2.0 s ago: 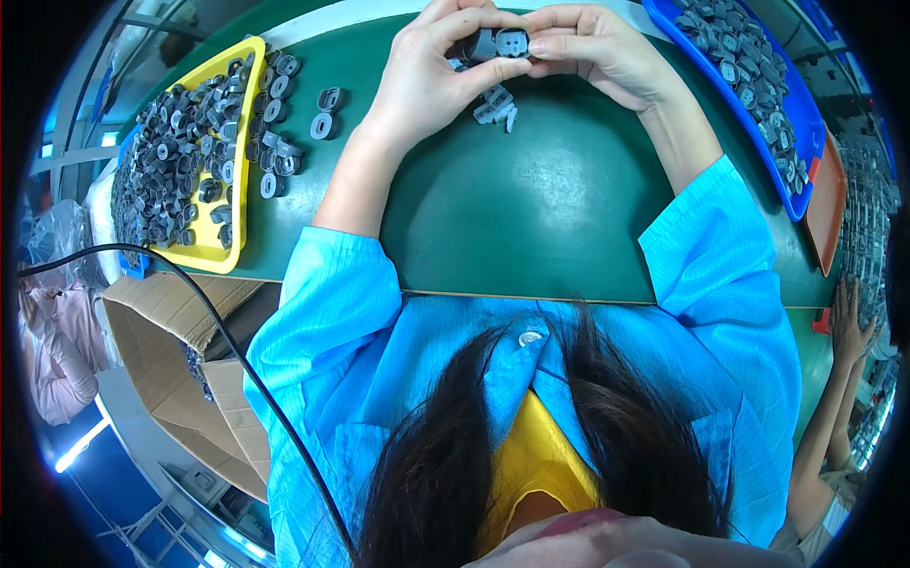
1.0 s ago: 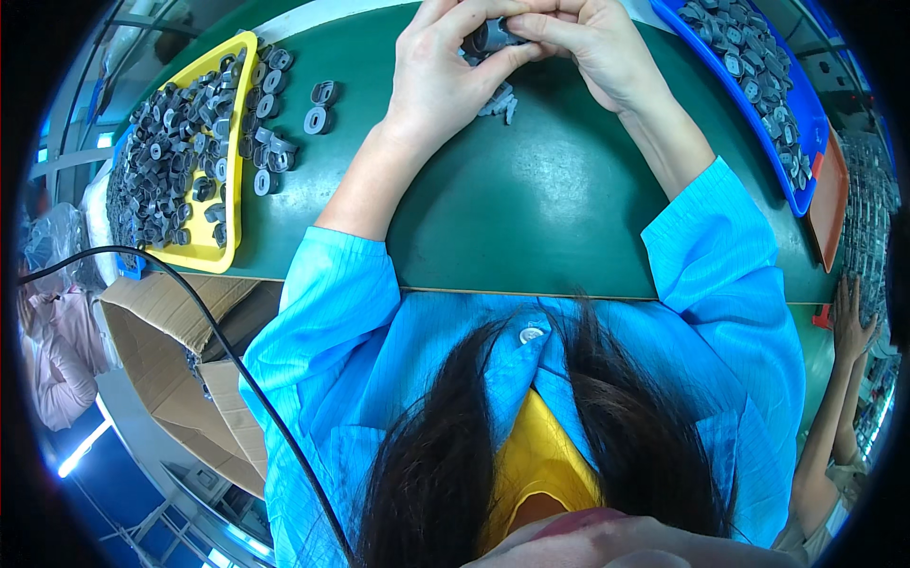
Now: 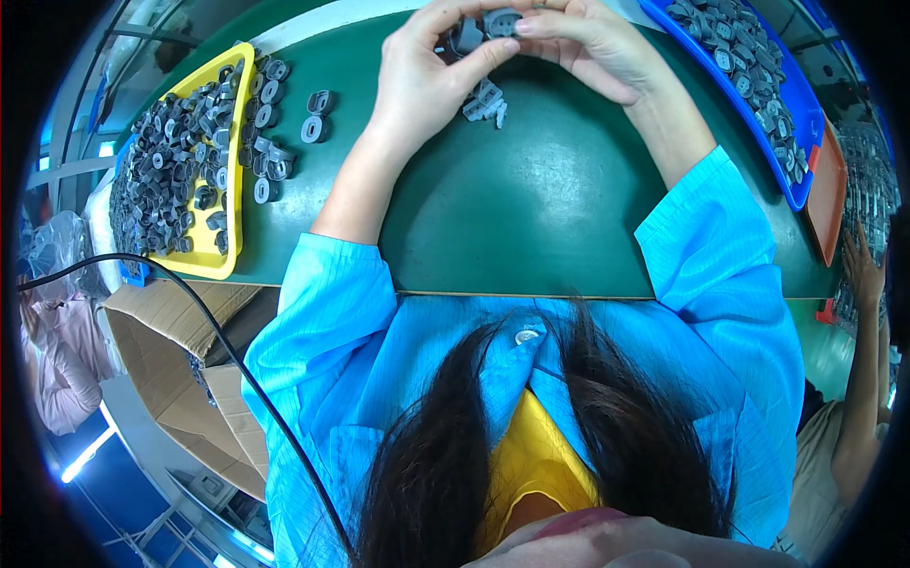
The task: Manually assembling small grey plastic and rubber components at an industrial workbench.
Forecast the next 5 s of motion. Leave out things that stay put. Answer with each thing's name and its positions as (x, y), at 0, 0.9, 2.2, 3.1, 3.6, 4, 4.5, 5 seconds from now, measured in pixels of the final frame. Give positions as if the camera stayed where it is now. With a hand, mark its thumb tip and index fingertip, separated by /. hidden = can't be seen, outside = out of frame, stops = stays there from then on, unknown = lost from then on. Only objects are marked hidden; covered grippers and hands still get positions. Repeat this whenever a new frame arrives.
grey hinged housing with insert: (499, 23) (543, 15) hidden hidden hidden hidden hidden hidden
handful of dark grey housings: (455, 41) (456, 33) (466, 37) (482, 43) (464, 39) (412, 35) (411, 34) (432, 44)
dark grey hinged housing: hidden hidden (483, 33) (512, 37) (505, 30) hidden hidden hidden
light grey insert plate: hidden hidden hidden hidden hidden (480, 39) (482, 38) (520, 20)
left hand: (504, 47)/(495, 5) (473, 37)/(481, 7) (489, 42)/(474, 8) (534, 44)/(509, 8) (507, 54)/(500, 15) (407, 9)/outside (439, 38)/(432, 8) (461, 54)/outside
right hand: (515, 25)/(503, 8) (547, 2)/outside (496, 23)/(499, 30) (510, 25)/(507, 32) (506, 32)/(506, 19) outside (493, 41)/(480, 28) (520, 25)/(519, 17)

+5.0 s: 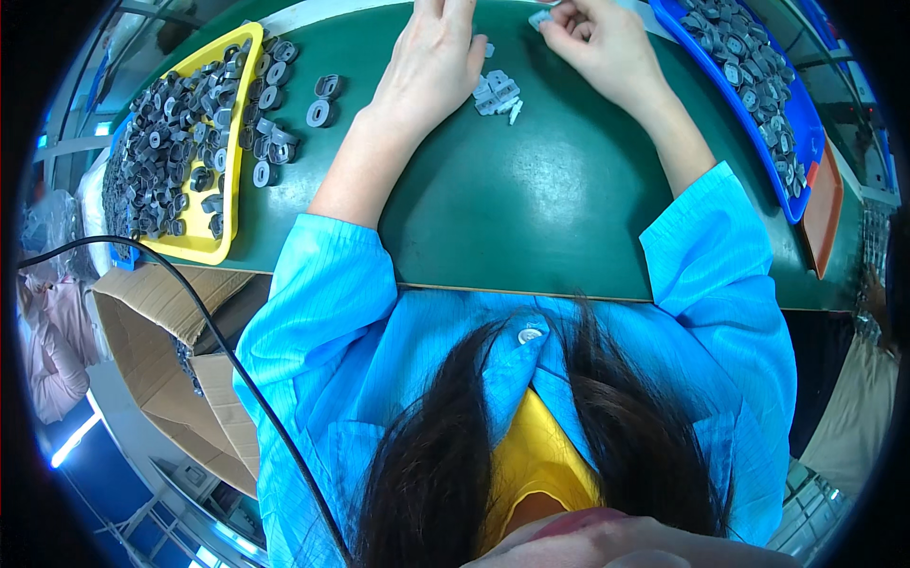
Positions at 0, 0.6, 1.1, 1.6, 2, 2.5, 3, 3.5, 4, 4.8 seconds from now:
handful of dark grey housings: (449, 35) (475, 50) (492, 49) (497, 47) (490, 64) (477, 34) (509, 39) (449, 10) (494, 19) (514, 24)
dark grey hinged housing: hidden (500, 42) (508, 35) (527, 33) (523, 58) (521, 26) (551, 33) hidden hidden hidden
light grey insert plate: (540, 18) (519, 32) (516, 30) (530, 30) (533, 58) (528, 27) hidden hidden hidden hidden
light grey insert plate: hidden (518, 117) (518, 117) (518, 117) (518, 117) (518, 117) (518, 117) (518, 117) (512, 89) (518, 21)
left hand: (478, 47)/outside (496, 59)/(486, 23) (520, 47)/(507, 11) (532, 48)/(513, 12) (532, 75)/(539, 39) (522, 45)/(519, 7) (539, 56)/(536, 13) (478, 21)/(473, 1) (492, 37)/(477, 14) (517, 45)/(499, 8)
right hand: (540, 24)/(539, 15) (520, 37)/(522, 37) (523, 39)/(528, 38) (523, 25)/(520, 28) (528, 65)/(527, 56) (541, 29)/(524, 11) (535, 29)/(532, 15) (787, 82)/(797, 69) (513, 107)/(532, 93) (528, 19)/(526, 12)

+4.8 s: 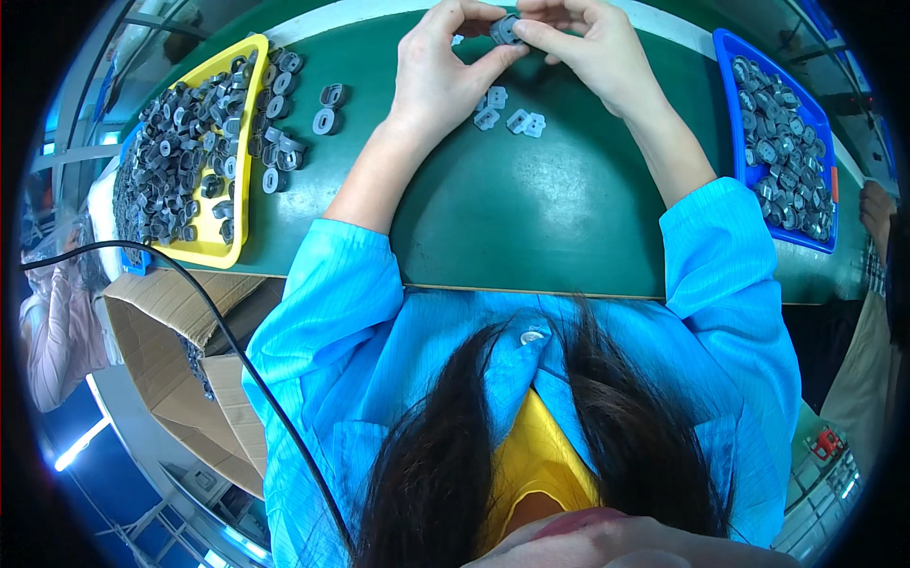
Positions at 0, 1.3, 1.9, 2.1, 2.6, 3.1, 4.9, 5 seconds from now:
handful of dark grey housings: (505, 31) (555, 39) hidden hidden hidden hidden hidden hidden
dark grey hinged housing: (328, 109) (328, 109) (333, 106) (386, 71) (445, 39) (409, 23) (504, 47) (499, 35)
light grey insert plate: hidden hidden (453, 36) (453, 36) (477, 26) hidden (522, 47) (514, 31)
left hand: (510, 51)/(490, 17) (550, 66)/(555, 6) (354, 104)/(314, 82) (398, 78)/(382, 53) (450, 55)/(439, 29) (441, 21)/outside (509, 68)/(514, 28) (512, 54)/(512, 14)
right hand: (518, 25)/(517, 19) (557, 29)/(529, 16) (766, 79)/(775, 58) (580, 30)/(578, 16) (484, 24)/(482, 16) (493, 35)/(482, 27) (522, 55)/(521, 46) (520, 35)/(520, 23)

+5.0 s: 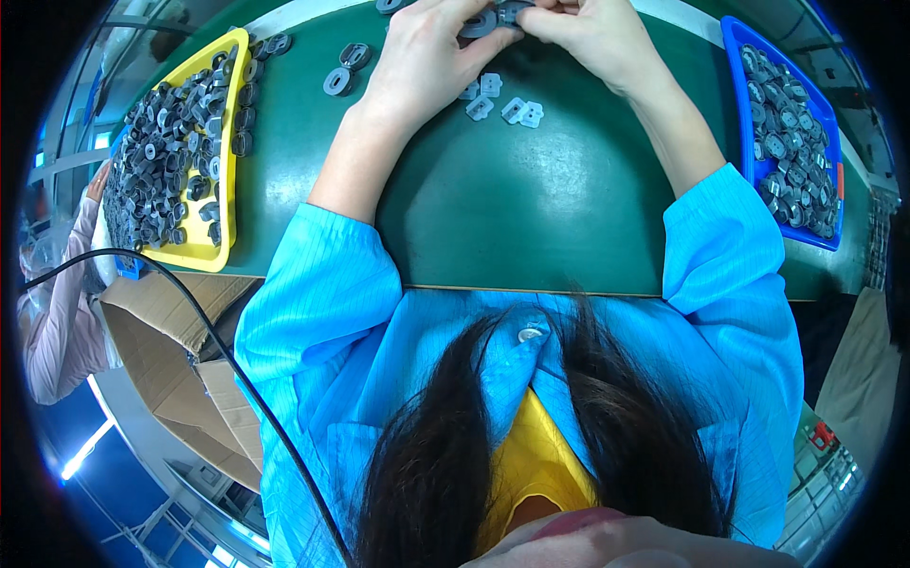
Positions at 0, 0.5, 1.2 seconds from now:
left hand: (508, 38)/outside outside (478, 23)/outside
right hand: (516, 18)/(517, 5) (703, 22)/(701, 7) (502, 87)/(506, 72)

